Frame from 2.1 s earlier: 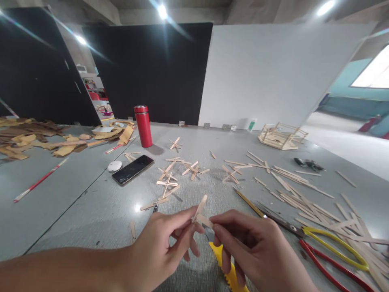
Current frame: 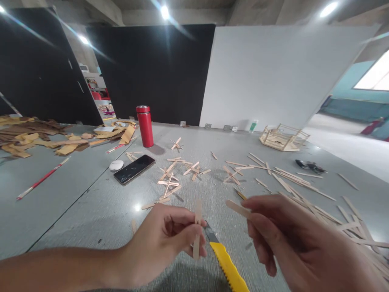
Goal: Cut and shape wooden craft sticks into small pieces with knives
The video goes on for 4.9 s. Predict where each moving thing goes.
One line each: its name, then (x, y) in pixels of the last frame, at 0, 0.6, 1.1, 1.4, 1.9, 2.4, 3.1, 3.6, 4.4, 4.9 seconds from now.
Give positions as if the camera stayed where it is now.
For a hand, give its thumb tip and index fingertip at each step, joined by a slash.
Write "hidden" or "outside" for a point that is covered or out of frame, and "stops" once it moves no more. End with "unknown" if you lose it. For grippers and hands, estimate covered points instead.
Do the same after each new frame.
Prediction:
slotted wooden craft stick with dark marking: (198, 230) (204, 239) (204, 245) (206, 254) (206, 266) (197, 273) (209, 232) (208, 238) (205, 222) (206, 224)
notched wooden craft stick: (241, 211) (243, 213) (243, 215) (244, 219) (239, 231) (234, 239) (246, 259) (235, 254) (233, 220) (217, 232)
left hand: (206, 225)/(206, 236) (207, 223)/(206, 247) (211, 228)/(209, 246) (209, 237)/(206, 251) (214, 251)/(202, 269) (207, 242)/(198, 258) (214, 236)/(226, 264) (217, 256)/(210, 281) (210, 236)/(214, 225) (198, 245)/(208, 211)
right hand: (250, 211)/(242, 212) (216, 214)/(225, 238) (215, 215)/(217, 228) (215, 220)/(224, 243) (206, 241)/(219, 253) (209, 244)/(220, 269) (230, 244)/(221, 222) (220, 246)/(213, 239) (233, 220)/(227, 233) (212, 231)/(209, 247)

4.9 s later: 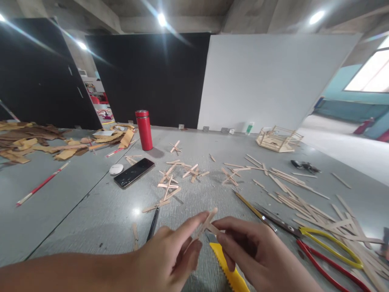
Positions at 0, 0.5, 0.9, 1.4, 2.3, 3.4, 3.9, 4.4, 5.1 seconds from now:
slotted wooden craft stick with dark marking: (205, 225) (194, 243) (185, 266) stops
notched wooden craft stick: (216, 232) (217, 217) (218, 210) (212, 207) (211, 206) hidden (214, 214) (208, 216) (207, 218)
slotted wooden craft stick: (156, 206) (156, 206) (156, 206) (156, 206) (151, 205) (192, 214) (190, 186) (189, 190) (192, 197)
left hand: (198, 245)/(207, 212) (177, 261)/(194, 235) (164, 201)/(162, 207) (148, 209)/(150, 201) (140, 218)/(143, 217) (183, 218)/(193, 226) (190, 190)/(190, 197) (193, 197)/(194, 194) (190, 220)/(199, 195)
right hand: (211, 231)/(208, 247) (223, 216)/(218, 220) (222, 209)/(219, 212) (220, 209)/(215, 212) (222, 212)/(214, 210) (201, 204)/(197, 217) (216, 213)/(222, 218) (209, 212)/(212, 219) (210, 220)/(193, 214)

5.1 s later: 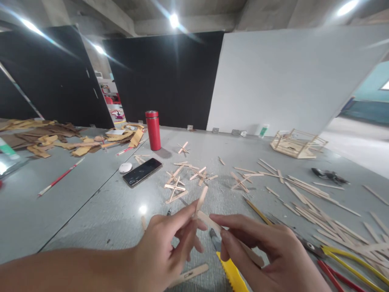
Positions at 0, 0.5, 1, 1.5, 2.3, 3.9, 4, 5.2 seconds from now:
notched wooden craft stick: (215, 228) (212, 234) (208, 241) (209, 229) (219, 228) (242, 199) (240, 198) (225, 207)
slotted wooden craft stick: (200, 204) (203, 208) (207, 220) (198, 223) (196, 222) (195, 219) (193, 215) (211, 261)
left hand: (197, 228)/(207, 202) (191, 235)/(208, 201) (190, 244)/(207, 210) (208, 225)/(204, 230) (210, 227)/(205, 228) (200, 219)/(201, 226) (199, 218)/(202, 224) (203, 265)/(203, 280)

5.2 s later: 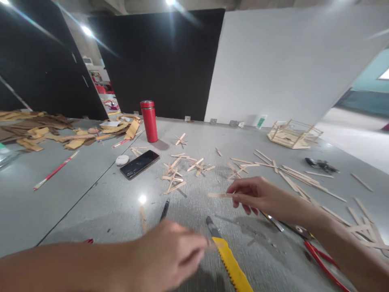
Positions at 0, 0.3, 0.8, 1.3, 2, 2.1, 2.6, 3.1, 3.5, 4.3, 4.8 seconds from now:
notched wooden craft stick: (222, 195) (215, 199) (215, 219) stops
slotted wooden craft stick: (208, 246) (168, 162) (168, 167) (173, 173) (168, 167) (175, 166) (183, 192) (201, 192) (200, 239) (201, 234) (198, 227)
interlocked craft stick star: (173, 178) (173, 178) (173, 178) (176, 174) (163, 165) (160, 164) (157, 170) stops
left hand: (201, 250)/(201, 263) (171, 167)/(173, 176) (171, 171)/(172, 180) (174, 177)/(176, 180) (166, 170)/(166, 177) (169, 173)/(170, 179) (180, 191)/(178, 201) (198, 199)/(207, 189) (191, 243)/(197, 231) (187, 235)/(198, 228) (191, 228)/(195, 227)
right hand: (228, 195)/(228, 200) (221, 199)/(217, 201) (230, 231)/(220, 228) (235, 239)/(219, 231) (234, 239)/(219, 233) (235, 239)/(219, 233) (233, 237)/(219, 232) (234, 237)/(221, 238) (231, 238)/(220, 237) (232, 235)/(219, 235) (231, 232)/(218, 229)

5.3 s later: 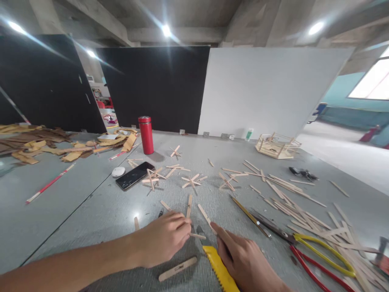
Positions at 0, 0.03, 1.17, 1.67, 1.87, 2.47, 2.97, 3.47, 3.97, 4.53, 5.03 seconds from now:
slotted wooden craft stick with dark marking: (178, 268) (178, 268) (178, 268) (178, 268) (178, 268) (178, 268) (178, 268) (178, 268) (178, 268) (178, 268) (185, 235)
slotted wooden craft stick: (194, 236) (194, 236) hidden (165, 183) (166, 186) (172, 193) (175, 197) (179, 197) (189, 207) (180, 220) (176, 219)
yellow utility knife: (218, 267) (218, 267) (218, 267) (217, 271) (217, 272) (215, 278) stops

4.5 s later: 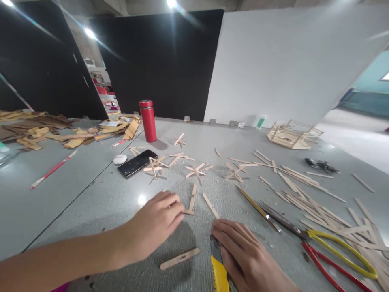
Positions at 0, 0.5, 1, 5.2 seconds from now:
slotted wooden craft stick with dark marking: (181, 259) (189, 227) (195, 214) (196, 202)
slim gold and black craft knife: (259, 208) (259, 208) (259, 208) (256, 189)
left hand: (183, 221)/(184, 225) (186, 233)/(184, 246) (196, 212)/(183, 238) (188, 211)/(194, 201)
right hand: (227, 245)/(210, 235) (227, 245)/(210, 237) (251, 222)/(234, 208) (211, 183)/(207, 194)

